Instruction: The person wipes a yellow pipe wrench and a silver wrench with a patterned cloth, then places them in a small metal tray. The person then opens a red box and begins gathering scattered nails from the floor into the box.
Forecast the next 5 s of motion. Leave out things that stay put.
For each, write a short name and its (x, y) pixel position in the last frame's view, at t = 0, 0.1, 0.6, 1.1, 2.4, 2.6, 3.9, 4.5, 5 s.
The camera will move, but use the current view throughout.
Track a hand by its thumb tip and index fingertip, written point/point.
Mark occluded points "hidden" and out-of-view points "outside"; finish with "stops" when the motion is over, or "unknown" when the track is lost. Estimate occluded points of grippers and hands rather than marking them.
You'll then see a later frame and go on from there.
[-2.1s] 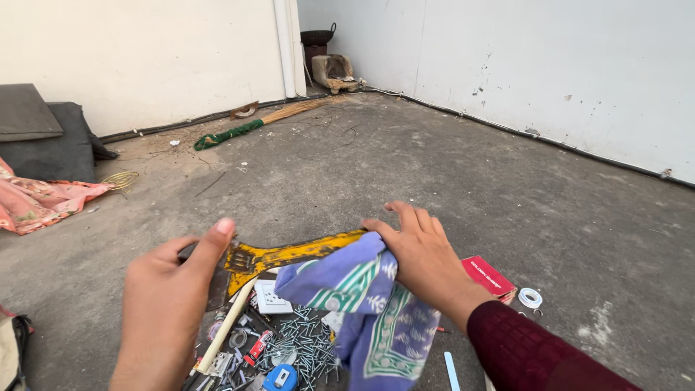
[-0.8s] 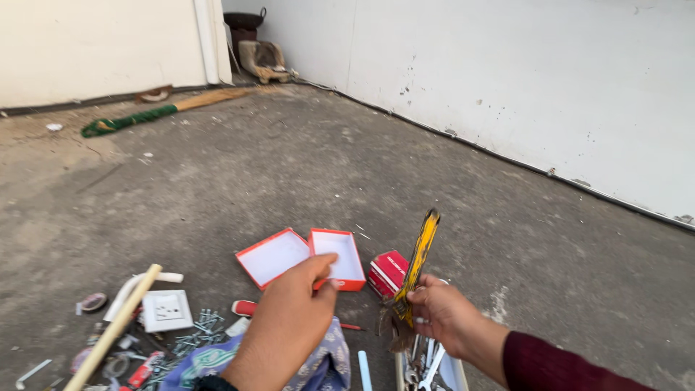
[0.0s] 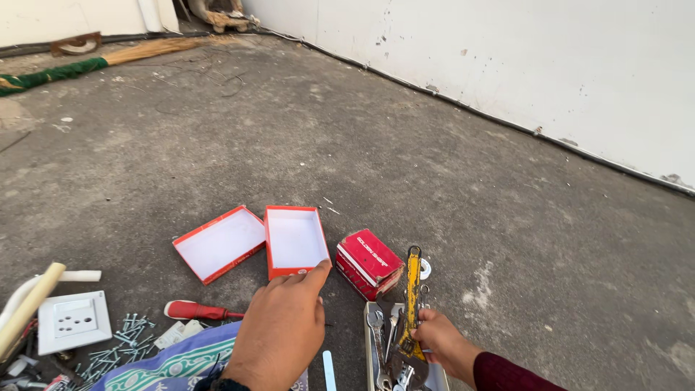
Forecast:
yellow adjustable wrench: (413, 306) (411, 308) (411, 329) (375, 318) stops
purple patterned cloth: (185, 367) (185, 367) (185, 367) (185, 367) (185, 367) (185, 367) (185, 367) outside outside
flat silver wrench: (329, 374) (329, 374) (329, 374) (329, 374) outside outside (268, 299) (212, 306) (135, 259)
left hand: (317, 302)/(324, 260) (323, 301)/(329, 259) (322, 310)/(329, 268) (264, 324)/(272, 288) (246, 328)/(248, 314) (246, 329)/(247, 317) (259, 327)/(254, 307) (209, 320)/(208, 309) (134, 264)/(141, 259)
right hand: (413, 331)/(405, 323) (410, 331)/(402, 322) (416, 317)/(419, 319) (314, 351)/(332, 360) (325, 356)/(343, 335) (326, 359)/(340, 339) (283, 272)/(276, 274) outside/(232, 369) (200, 308)/(203, 284)

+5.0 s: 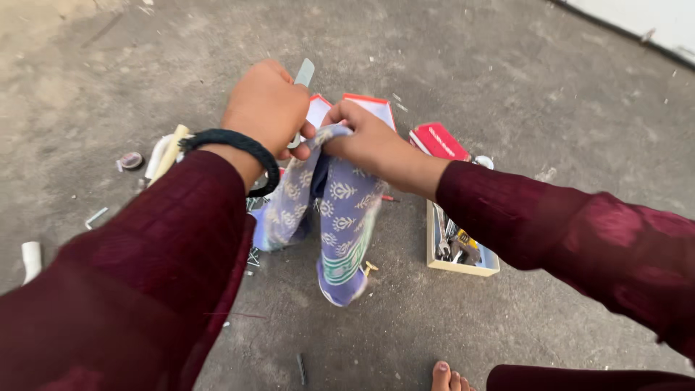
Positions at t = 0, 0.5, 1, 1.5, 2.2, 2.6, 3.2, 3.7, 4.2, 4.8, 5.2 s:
purple patterned cloth: (331, 206) (286, 200) (291, 217) (295, 240) (293, 235) (299, 231) (280, 222) (307, 233) (291, 223) (291, 205) (261, 245)
flat silver wrench: (301, 87) (225, 75) (333, 52) (254, 37) (267, 21) (245, 50) (253, 19) (261, 39) (263, 6) (309, 145) (207, 56)
left hand: (296, 93)/(295, 94) (235, 101)/(232, 71) (295, 105)/(316, 91) (234, 69)/(269, 54) (229, 87)/(269, 74) (202, 67)/(251, 64) (221, 55)/(254, 46) (231, 84)/(273, 66) (258, 101)/(265, 62) (292, 184)/(312, 151) (214, 79)/(208, 41)
right hand: (330, 147)/(328, 131) outside/(348, 8) (309, 60)/(313, 28) (263, 85)/(264, 76) (276, 76)/(280, 55) (246, 127)/(249, 105) (264, 92)/(266, 72) (258, 119)/(271, 98) (278, 67)/(279, 80) (288, 76)/(285, 54) (238, 115)/(230, 85)

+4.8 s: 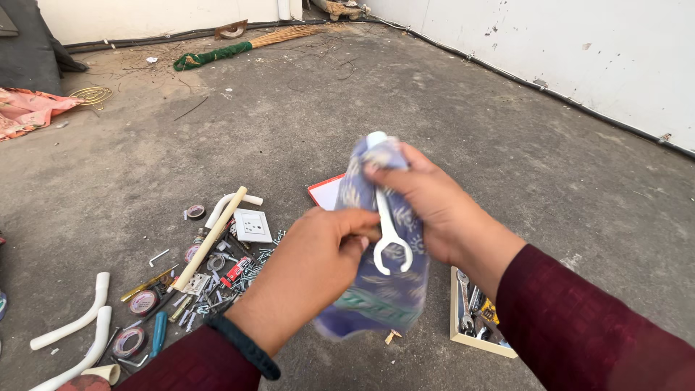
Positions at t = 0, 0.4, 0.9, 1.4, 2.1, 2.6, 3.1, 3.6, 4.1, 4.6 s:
purple patterned cloth: (375, 250) (354, 273) (397, 259) (360, 288) (398, 261) (368, 255) (376, 249) (403, 222) (403, 243) (404, 253)
flat silver wrench: (384, 212) (334, 158) hidden hidden (304, 175) (305, 147) (333, 167) (384, 167) (399, 173) (378, 170)
left hand: (369, 238)/(383, 216) (334, 170)/(329, 147) (305, 184)/(306, 174) (351, 211)/(339, 197) (246, 162)/(246, 163) (296, 186)/(305, 175) (322, 193)/(340, 180) (355, 209)/(376, 186) (393, 226)/(399, 203) (373, 203)/(376, 217)
right hand: (373, 168)/(368, 153) (338, 190)/(332, 170) (378, 217)/(369, 192) (364, 233)/(350, 207) (410, 201)/(394, 181) (346, 175)/(355, 154) (348, 160)/(357, 144) (438, 113)/(445, 112) (414, 132)/(425, 128) (396, 134)/(413, 124)

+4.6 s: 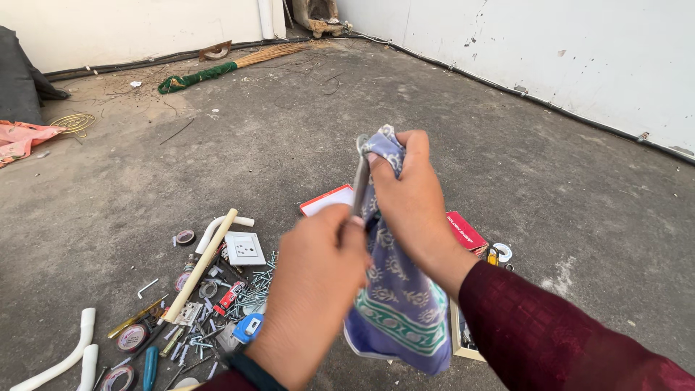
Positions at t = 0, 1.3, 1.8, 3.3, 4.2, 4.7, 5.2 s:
purple patterned cloth: (393, 272) (372, 291) (362, 289) (388, 297) (350, 289) (353, 301) (388, 288)
flat silver wrench: (361, 190) (343, 177) (331, 179) (302, 230) (312, 199) (324, 162) (332, 163)
left hand: (358, 224)/(362, 238) (333, 202)/(336, 183) (327, 209)/(334, 185) (285, 208)/(282, 161) (293, 186)/(311, 177) (270, 192)/(295, 177) (277, 178)/(308, 173)
right hand: (377, 153)/(394, 142) (360, 159)/(375, 152) (346, 163)/(357, 166) (346, 259)/(329, 218) (328, 189)/(337, 170) (294, 214)/(301, 196) (335, 184)/(331, 160)

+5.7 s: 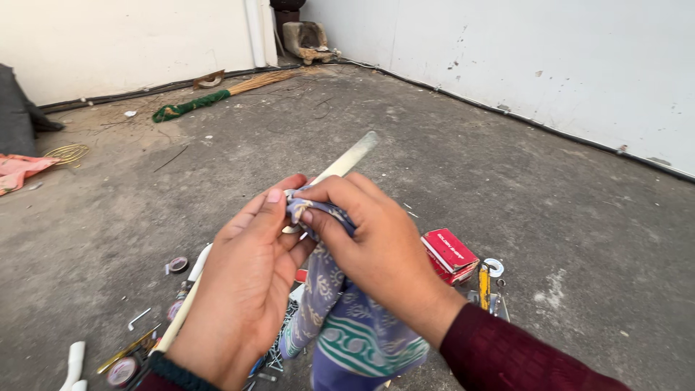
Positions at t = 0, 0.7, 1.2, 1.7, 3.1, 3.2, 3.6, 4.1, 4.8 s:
purple patterned cloth: (350, 313) (381, 304) (401, 274) (310, 291) (348, 313) (358, 301) (324, 317) (356, 302) (354, 302)
flat silver wrench: (331, 176) (312, 209) (295, 211) hidden (282, 216) (298, 200) (324, 191) (296, 223) (287, 206)
left hand: (271, 195)/(301, 184) (281, 206)/(305, 193) (239, 200)/(263, 206) (263, 203)/(291, 215) (252, 208)/(268, 206) (253, 209)/(267, 208) (262, 211)/(278, 212) (268, 210)/(281, 211) (241, 198)/(264, 203)
right hand: (306, 213)/(303, 194) (329, 202)/(330, 179) (405, 146)/(406, 131) (289, 261)/(288, 182) (303, 220)/(312, 195) (335, 185)/(352, 172) (278, 241)/(288, 221) (305, 214)/(316, 200) (312, 220)/(324, 200)

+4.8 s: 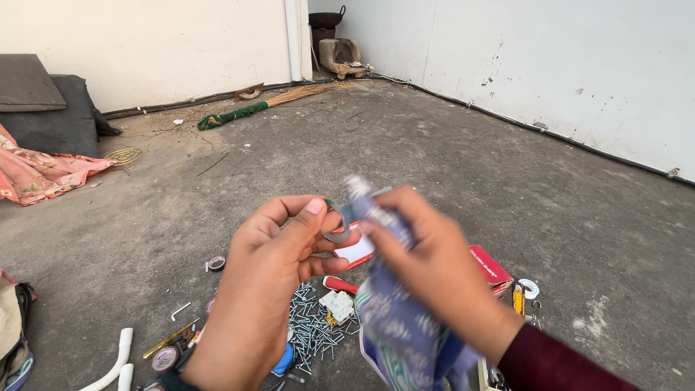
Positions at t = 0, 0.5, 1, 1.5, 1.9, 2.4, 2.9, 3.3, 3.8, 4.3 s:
purple patterned cloth: (404, 310) (418, 310) (412, 313) (429, 304) (412, 305) (425, 317) (411, 324) (433, 300) (417, 311) (406, 337)
flat silver wrench: (347, 215) (368, 218) (361, 223) (354, 228) (361, 222) (380, 233) (376, 209) (385, 224) (372, 226) (372, 214)
left hand: (309, 206)/(326, 211) (341, 230)/(353, 222) (356, 253)/(379, 221) (309, 212)/(343, 240) (346, 222)/(356, 254) (358, 210)/(353, 268) (340, 199)/(352, 252) (360, 199)/(372, 239) (359, 191)/(360, 236) (339, 188)/(347, 241)
right hand: (368, 229)/(377, 211) (394, 227)/(391, 180) (394, 231)/(393, 200) (397, 237)/(399, 207) (382, 242)/(389, 201) (403, 213)/(409, 207) (372, 257)/(373, 237) (418, 198)/(416, 204) (397, 211)/(414, 175) (368, 265)/(375, 249)

